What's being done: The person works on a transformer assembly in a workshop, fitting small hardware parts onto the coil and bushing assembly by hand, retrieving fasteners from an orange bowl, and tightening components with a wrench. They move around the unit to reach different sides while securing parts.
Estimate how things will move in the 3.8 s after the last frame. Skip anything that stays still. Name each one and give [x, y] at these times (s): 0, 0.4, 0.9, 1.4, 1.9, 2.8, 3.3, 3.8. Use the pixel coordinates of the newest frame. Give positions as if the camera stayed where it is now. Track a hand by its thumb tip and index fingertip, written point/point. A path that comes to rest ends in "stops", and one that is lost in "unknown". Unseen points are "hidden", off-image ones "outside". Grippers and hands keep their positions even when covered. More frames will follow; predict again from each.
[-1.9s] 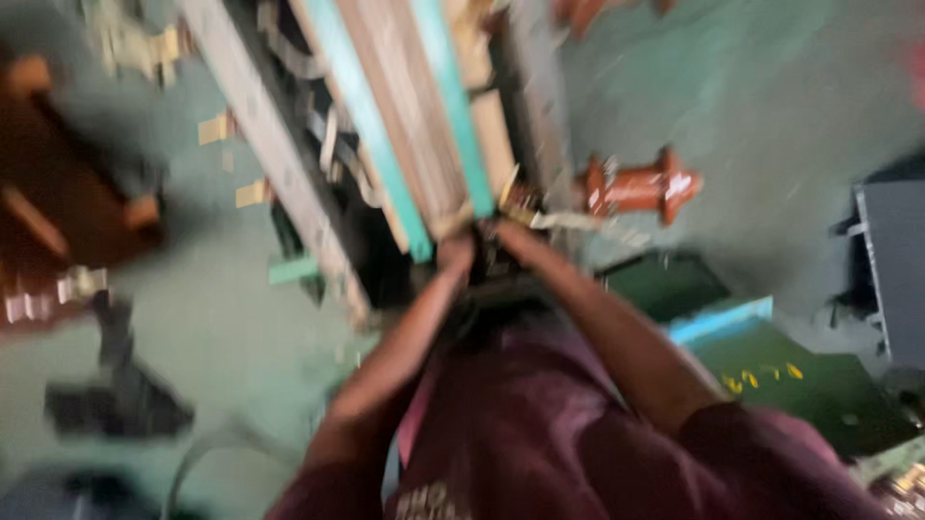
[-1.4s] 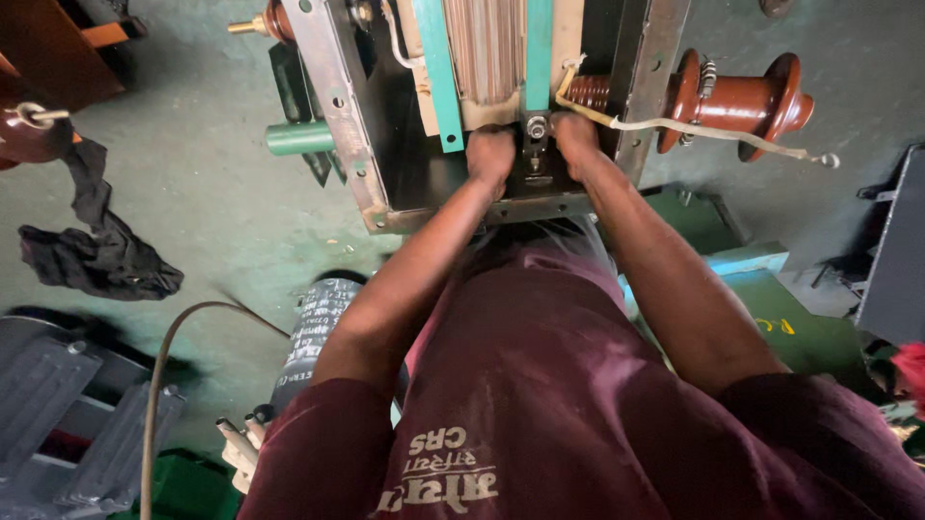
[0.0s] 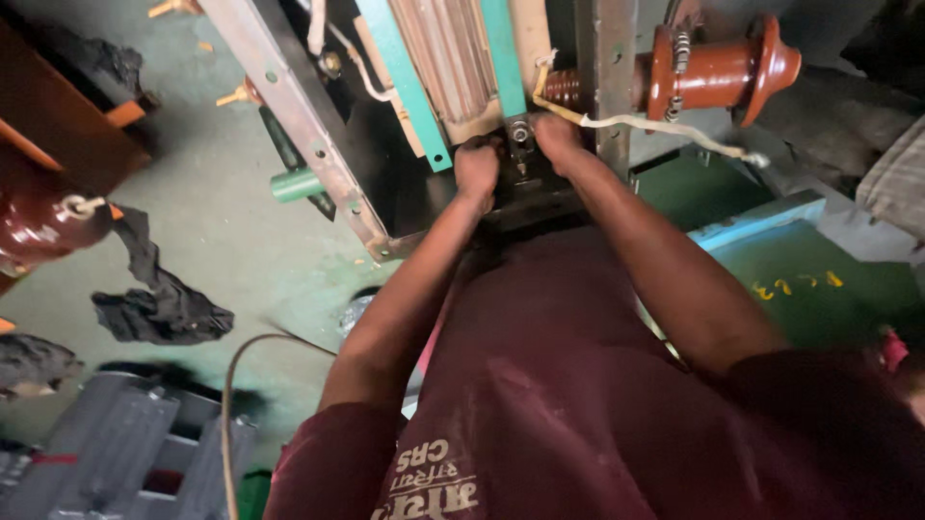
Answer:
left hand: [497, 128]/[505, 126] [493, 137]/[506, 125] [495, 134]/[507, 128] [506, 112]/[502, 124] [493, 88]/[489, 96] [496, 80]/[489, 95] [493, 62]/[488, 80] [521, 79]/[487, 90]
right hand: [521, 110]/[525, 115] [517, 105]/[518, 108] [501, 109]/[513, 108] [510, 58]/[507, 82] [517, 42]/[511, 45] [539, 53]/[514, 37] [485, 31]/[482, 38] [512, 23]/[525, 17]

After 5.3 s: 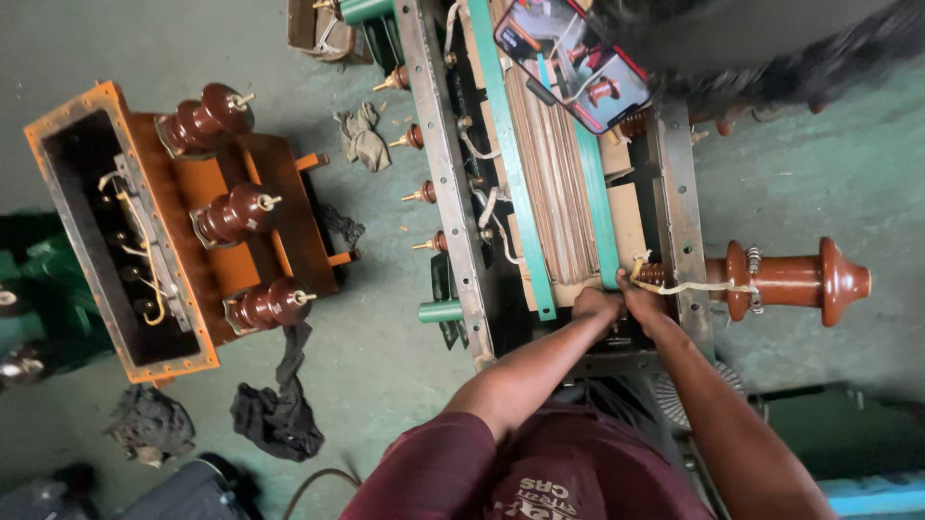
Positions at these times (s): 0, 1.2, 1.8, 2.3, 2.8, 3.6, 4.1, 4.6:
left hand: [630, 293]/[616, 310] [641, 279]/[624, 298] [642, 279]/[633, 301] [646, 279]/[630, 296] [645, 278]/[632, 299] [649, 285]/[635, 298] [656, 289]/[640, 304] [654, 286]/[632, 301]
right hand: [609, 260]/[630, 255] [621, 257]/[623, 287] [624, 257]/[624, 288] [625, 255]/[626, 287] [625, 256]/[626, 286] [629, 255]/[627, 283] [628, 255]/[622, 285] [627, 255]/[628, 293]

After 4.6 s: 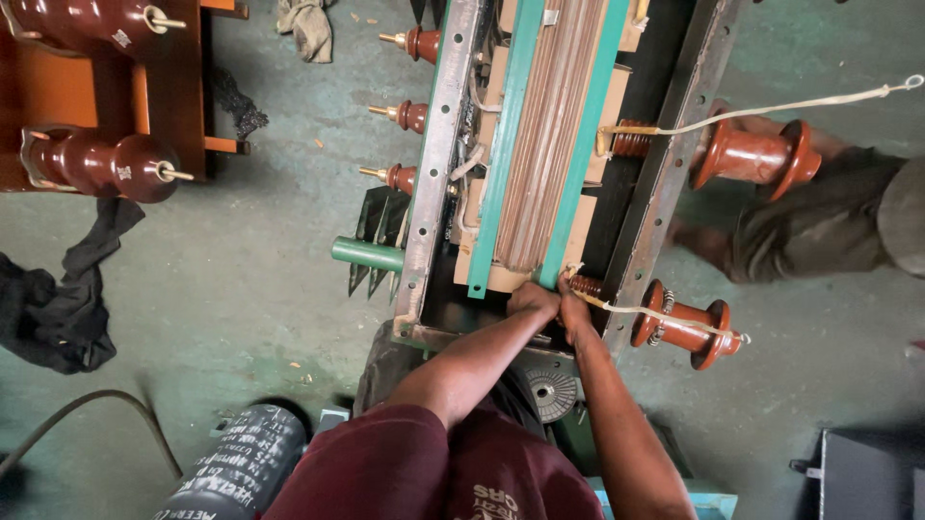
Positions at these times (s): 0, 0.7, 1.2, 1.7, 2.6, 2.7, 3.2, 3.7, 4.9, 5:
small metal nut: hidden hidden hidden [554, 377] [509, 392] [528, 410] hidden hidden hidden hidden
left hand: [566, 294]/[540, 301] [557, 294]/[548, 307] [538, 308]/[527, 314] [515, 356]/[517, 358] [492, 383]/[493, 374] [493, 376]/[499, 368] [462, 286]/[467, 288] [467, 338]/[469, 337] [422, 361]/[424, 359] [420, 359]/[421, 358]
right hand: [561, 259]/[546, 293] [559, 264]/[540, 297] [559, 275]/[546, 300] [549, 381]/[548, 368] [503, 403]/[517, 385] [514, 405]/[529, 391] outside outside outside outside

